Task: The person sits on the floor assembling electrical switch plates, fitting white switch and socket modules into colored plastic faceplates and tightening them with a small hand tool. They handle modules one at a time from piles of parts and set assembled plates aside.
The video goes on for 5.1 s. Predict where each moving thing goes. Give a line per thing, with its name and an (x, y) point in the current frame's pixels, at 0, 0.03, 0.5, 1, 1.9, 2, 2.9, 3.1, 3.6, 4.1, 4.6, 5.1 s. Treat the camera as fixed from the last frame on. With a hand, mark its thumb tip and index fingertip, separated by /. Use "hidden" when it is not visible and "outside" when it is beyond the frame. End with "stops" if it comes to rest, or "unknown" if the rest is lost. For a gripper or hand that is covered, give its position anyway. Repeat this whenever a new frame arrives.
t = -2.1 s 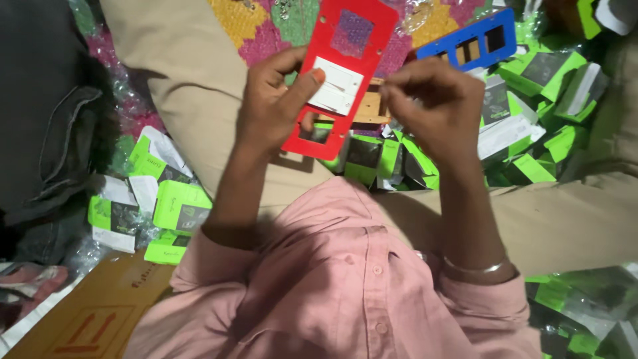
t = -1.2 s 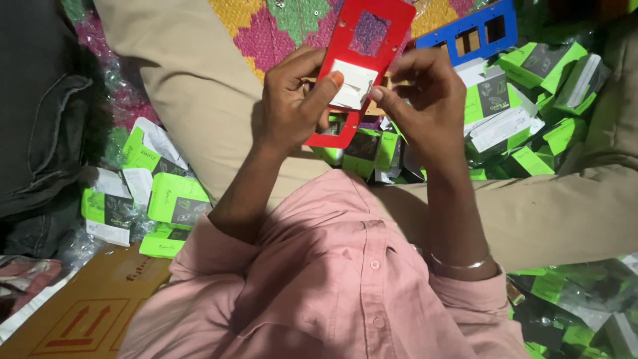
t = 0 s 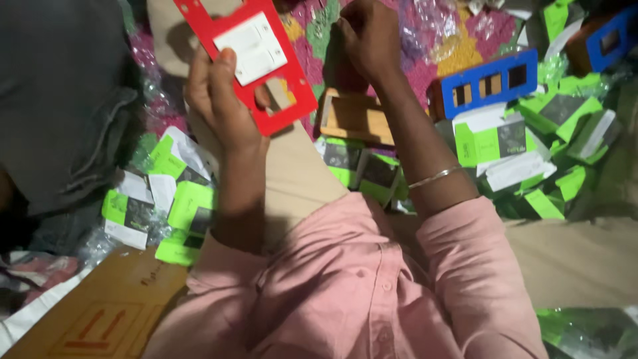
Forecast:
red faceplate with white switches: (246, 45) (246, 45) (271, 49) (386, 107) (396, 117) (394, 119) (385, 115) (385, 114) (389, 116) (392, 112) (250, 56) (274, 81)
left hand: (224, 54)/(233, 29) (224, 54)/(234, 31) (254, 57)/(263, 48) (369, 110)/(377, 91) (389, 134)/(390, 112) (389, 134)/(393, 112) (380, 127)/(381, 110) (377, 127)/(384, 108) (385, 134)/(395, 110) (370, 117)/(379, 104) (223, 60)/(243, 47) (243, 68)/(288, 48)
right hand: (341, 22)/(348, 16) (340, 17)/(347, 10) (323, 6)/outside (429, 110)/(431, 99) (393, 131)/(395, 122) (392, 131)/(395, 124) (383, 126)/(388, 121) (383, 126)/(388, 121) (386, 126)/(406, 105) (401, 106)/(413, 68) (313, 14)/(314, 6) (338, 11)/(348, 13)

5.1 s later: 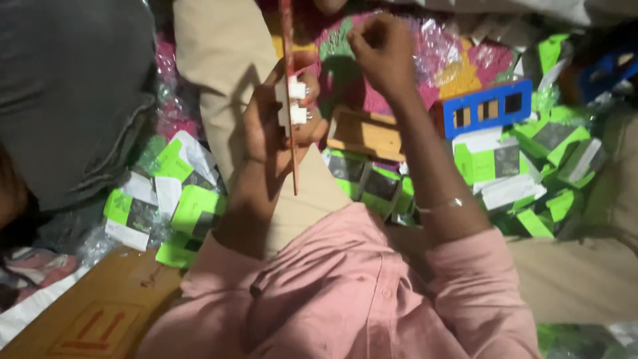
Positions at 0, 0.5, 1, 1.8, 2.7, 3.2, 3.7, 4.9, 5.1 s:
red faceplate with white switches: (291, 95) (350, 133) (360, 137) (383, 116) (379, 113) (385, 112) (387, 109) (391, 111) (397, 113)
left hand: (264, 82)/(307, 65) (342, 125)/(395, 115) (350, 129)/(389, 119) (363, 113)/(370, 97) (386, 128)/(384, 105) (400, 155)/(403, 109) (404, 159)/(410, 112) (341, 110)/(391, 109) (344, 113)/(389, 112)
right hand: (350, 32)/(359, 35) (396, 156)/(402, 142) (384, 147)/(389, 137) (424, 113)/(420, 101) (417, 113)/(413, 107) (424, 114)/(417, 107) (429, 114)/(424, 108) (416, 131)/(418, 124) (411, 130)/(417, 124)

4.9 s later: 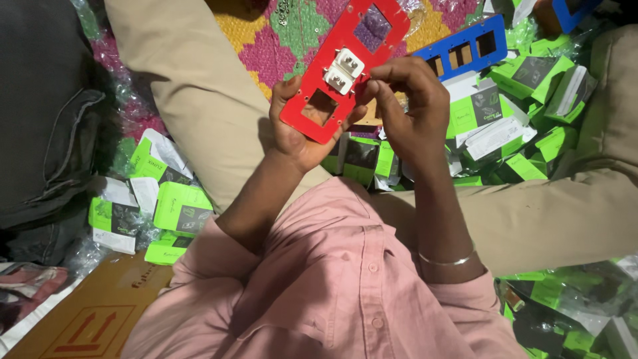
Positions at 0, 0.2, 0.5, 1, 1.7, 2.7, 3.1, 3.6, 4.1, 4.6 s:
red faceplate with white switches: (346, 68) (352, 68) (354, 67) (349, 64) (349, 62) (347, 62) (345, 61) (349, 64) (356, 68) (359, 70)
left hand: (293, 74)/(347, 66) (295, 76)/(345, 69) (298, 77)/(344, 68) (296, 76)/(338, 65) (299, 78)/(337, 61) (293, 77)/(336, 65) (294, 77)/(337, 61) (297, 79)/(339, 60) (304, 85)/(345, 59) (307, 90)/(347, 53)
right hand: (375, 84)/(375, 75) (369, 83)/(373, 75) (373, 81)/(375, 70) (368, 74)/(374, 64) (367, 72)/(372, 60) (359, 80)/(371, 72) (364, 85)/(373, 75) (369, 82)/(378, 67) (370, 79)/(383, 75) (373, 81)/(383, 72)

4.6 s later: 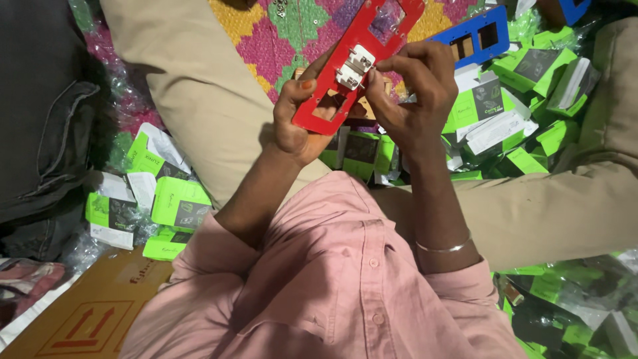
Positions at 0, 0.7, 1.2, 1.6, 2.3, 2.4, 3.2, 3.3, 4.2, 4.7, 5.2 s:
red faceplate with white switches: (359, 62) (360, 62) (359, 63) (360, 62) (294, 29) (255, 19) (236, 8) (251, 11) (361, 81) (327, 50) (331, 58)
left hand: (306, 83)/(347, 45) (311, 86)/(347, 42) (311, 87)/(347, 45) (313, 89)/(348, 42) (251, 59)/(283, 16) (212, 54)/(244, 9) (191, 54)/(226, 7) (206, 55)/(244, 7) (320, 119)/(361, 89) (308, 56)/(340, 64) (318, 48)/(345, 72)
right hand: (373, 73)/(383, 64) (374, 73)/(386, 65) (370, 68)/(385, 66) (373, 71)/(384, 64) (415, 40)/(411, 45) (398, 39)/(398, 43) (285, 30)/(287, 17) (281, 27)/(285, 10) outside (390, 43)/(389, 44) (367, 72)/(370, 67)

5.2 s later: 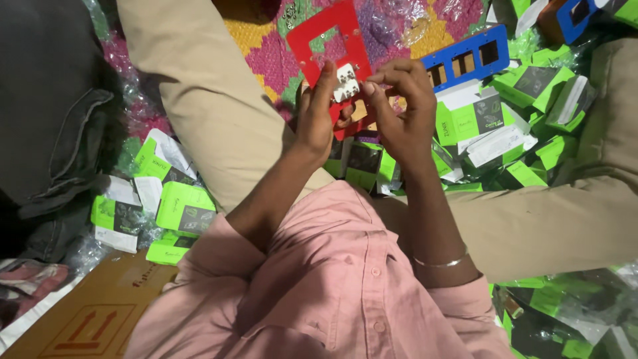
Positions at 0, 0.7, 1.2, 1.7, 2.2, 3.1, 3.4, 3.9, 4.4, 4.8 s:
red faceplate with white switches: (337, 72) (326, 74) (323, 67) (234, 39) (241, 43) (239, 44) (239, 44) (194, 50) (207, 46) (220, 43)
open wooden box: (349, 108) (349, 108) (349, 108) (349, 108) (349, 108) (349, 62) (334, 90) (323, 90) stops
left hand: (324, 62)/(350, 85) (312, 69)/(333, 85) (305, 54)/(334, 66) (210, 38)/(247, 41) (213, 41)/(246, 37) (211, 43)/(245, 39) (212, 44)/(243, 39) (164, 60)/(202, 50) (182, 52)/(224, 49) (200, 52)/(229, 40)
right hand: (371, 85)/(374, 80) (359, 90)/(362, 83) (380, 74)/(375, 68) (377, 94)/(383, 96) (368, 136)/(375, 127) (381, 87)/(385, 79) (367, 114)/(366, 105) (303, 25)/(301, 18) (292, 6)/(291, 1) outside

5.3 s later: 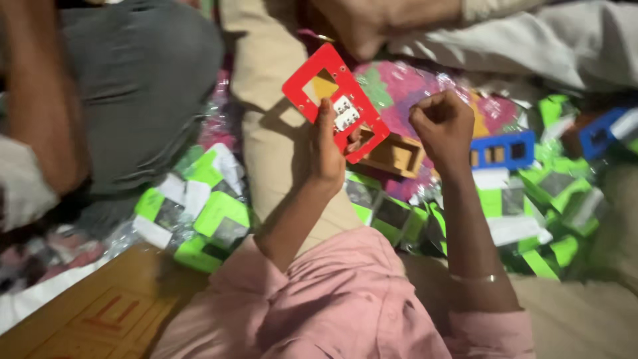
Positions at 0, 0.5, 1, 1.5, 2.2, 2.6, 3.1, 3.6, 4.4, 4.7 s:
red faceplate with white switches: (336, 104) (387, 145) (393, 148) (393, 148) (389, 145) (387, 136) (381, 131) stops
left hand: (320, 101)/(348, 116) (374, 133)/(402, 151) (383, 138)/(407, 155) (394, 143)/(404, 157) (387, 142)/(398, 154) (388, 130)/(394, 140) (383, 122)/(392, 135) (383, 121)/(391, 134) (381, 122)/(386, 133) (377, 121)/(386, 131)
right hand: (414, 109)/(419, 108) (422, 171)/(428, 161) (414, 170)/(418, 158) (413, 169)/(417, 159) (410, 172)/(419, 162) (404, 163)/(413, 150) (402, 160)/(412, 138) (402, 156)/(410, 144) (400, 157)/(406, 142) (400, 157)/(402, 141)

